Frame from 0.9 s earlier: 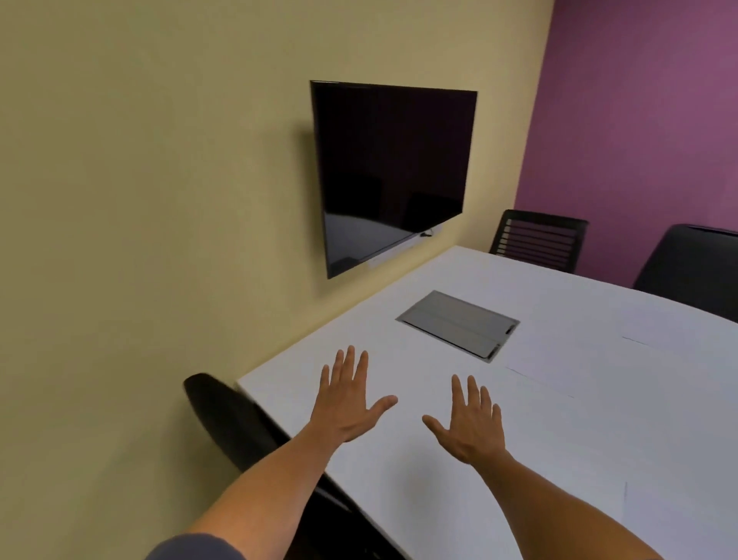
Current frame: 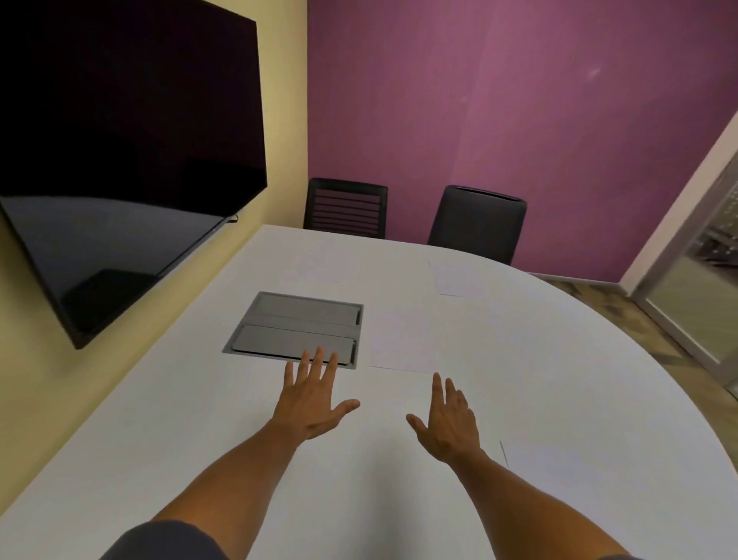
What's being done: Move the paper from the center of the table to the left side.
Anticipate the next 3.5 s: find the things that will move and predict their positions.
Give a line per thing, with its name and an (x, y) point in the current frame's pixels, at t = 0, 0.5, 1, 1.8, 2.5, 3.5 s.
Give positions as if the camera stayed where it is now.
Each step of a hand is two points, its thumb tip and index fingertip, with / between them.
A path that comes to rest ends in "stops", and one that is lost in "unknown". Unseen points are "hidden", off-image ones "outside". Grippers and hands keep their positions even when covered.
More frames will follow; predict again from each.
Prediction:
white sheet of paper: (402, 339) (402, 339) (402, 339) (402, 339) (398, 342) (214, 474)
left hand: (355, 396)/(332, 349) (369, 359)/(354, 326) (391, 367)/(379, 342) (403, 372)/(392, 346) (378, 343)/(362, 323) (167, 470)/(155, 468)
right hand: (409, 412)/(439, 375) (412, 366)/(435, 345) (416, 347)/(434, 335) (412, 338)/(437, 324) (420, 354)/(419, 355) (254, 476)/(266, 481)

